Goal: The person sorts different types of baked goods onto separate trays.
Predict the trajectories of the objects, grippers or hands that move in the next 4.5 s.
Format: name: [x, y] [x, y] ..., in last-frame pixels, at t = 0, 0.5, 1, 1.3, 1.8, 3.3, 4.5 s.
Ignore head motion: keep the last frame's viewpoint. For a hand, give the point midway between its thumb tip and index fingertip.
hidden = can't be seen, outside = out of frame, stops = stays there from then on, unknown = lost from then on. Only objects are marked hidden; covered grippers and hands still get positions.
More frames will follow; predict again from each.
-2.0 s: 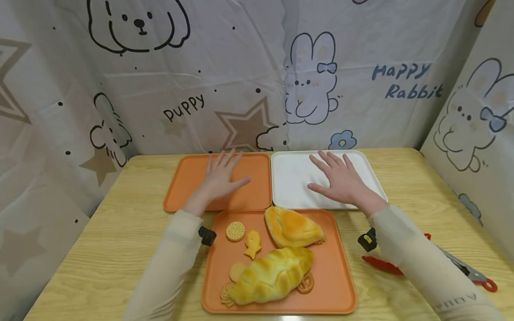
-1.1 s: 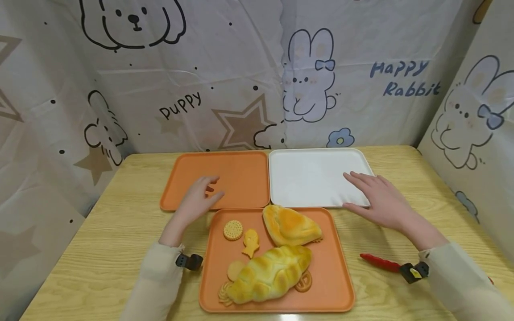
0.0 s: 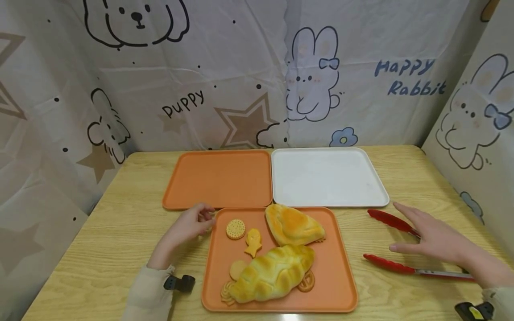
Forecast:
red-tipped metal tongs: [424, 257] [424, 257] [424, 257] [423, 253] [419, 250] [350, 231] [334, 227]
left hand: [216, 215] [219, 220] [219, 222] [219, 222] [220, 225] [216, 229] [216, 228]
right hand: [387, 221] [407, 238] [410, 246] [409, 249] [405, 245] [343, 229] [329, 226]

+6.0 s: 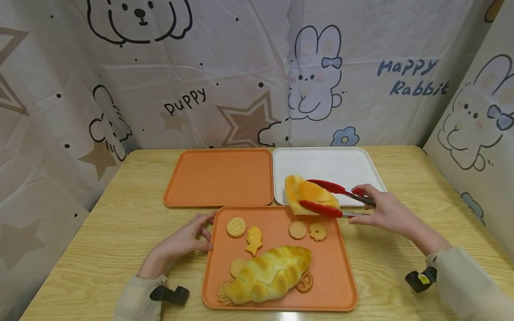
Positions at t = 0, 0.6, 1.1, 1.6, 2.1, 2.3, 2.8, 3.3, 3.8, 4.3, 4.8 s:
red-tipped metal tongs: [353, 204] [365, 193] [374, 183] [378, 178] [381, 176] [381, 177] [381, 178] [382, 181] [386, 180] [377, 189] [367, 203]
triangular bread: [310, 196] [326, 182] [339, 170] [350, 166] stops
right hand: [346, 206] [361, 193] [370, 184] [377, 180] [380, 178] [380, 178] [381, 179] [382, 181] [384, 181] [375, 189] [364, 206]

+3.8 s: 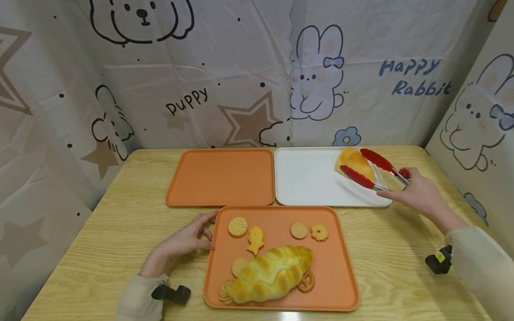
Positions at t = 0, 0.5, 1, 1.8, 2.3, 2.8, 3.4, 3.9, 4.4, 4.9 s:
red-tipped metal tongs: [388, 180] [378, 189] [369, 203] [351, 228] [338, 249] [329, 255] [320, 260] [322, 259] [329, 242] [338, 221]
long croissant bread: [271, 274] [271, 274] [271, 274] [271, 274] [271, 274] [271, 274] [271, 274] [272, 272] [279, 247] [290, 221]
right hand: [386, 181] [377, 189] [366, 206] [346, 229] [334, 245] [324, 253] [317, 257] [319, 256] [326, 240] [335, 223]

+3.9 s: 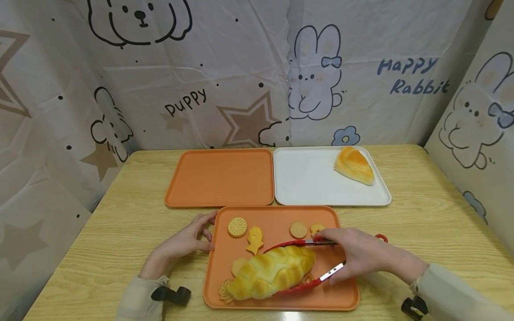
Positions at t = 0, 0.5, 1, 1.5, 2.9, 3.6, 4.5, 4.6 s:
red-tipped metal tongs: [321, 259] [328, 241] [338, 221] [350, 203] [356, 191] [362, 191] [349, 222] [347, 223]
long croissant bread: [271, 272] [279, 247] [290, 221] [307, 195] [323, 179] stops
right hand: [318, 256] [325, 239] [334, 223] [345, 205] [353, 192] [359, 196] [342, 224] [340, 226]

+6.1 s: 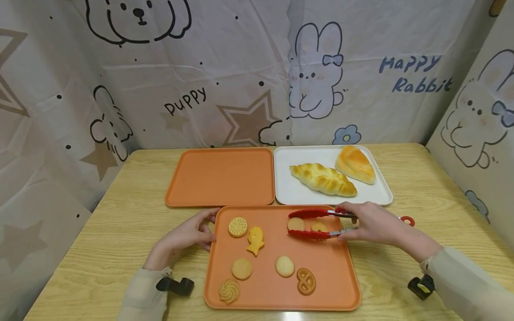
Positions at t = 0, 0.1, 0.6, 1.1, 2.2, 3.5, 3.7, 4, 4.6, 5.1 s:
red-tipped metal tongs: [338, 223] [339, 223] [338, 221] [327, 209] [298, 181] [284, 170] [284, 170] [287, 172] [294, 181] [292, 195]
plain round cookie: [296, 225] [295, 224] [293, 222] [283, 208] [263, 176] [257, 164] stops
right hand: [333, 223] [334, 224] [334, 222] [324, 211] [296, 182] [281, 174] [282, 174] [286, 175] [291, 184] [289, 197]

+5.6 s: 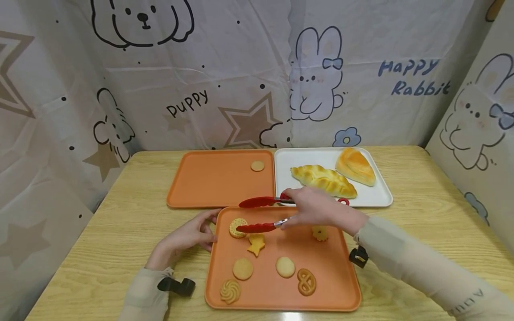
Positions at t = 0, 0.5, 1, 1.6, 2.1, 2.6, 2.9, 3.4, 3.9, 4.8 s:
red-tipped metal tongs: [284, 211] [275, 215] [275, 215] [277, 203] [280, 193] [286, 185] [286, 183] [287, 184] [291, 186] [302, 215]
dotted round biscuit: [238, 227] [238, 227] [238, 227] [239, 211] [244, 194] [252, 183] [253, 180] stops
right hand: [280, 210] [273, 217] [272, 216] [274, 205] [278, 195] [281, 187] [282, 185] [284, 187] [289, 188] [298, 214]

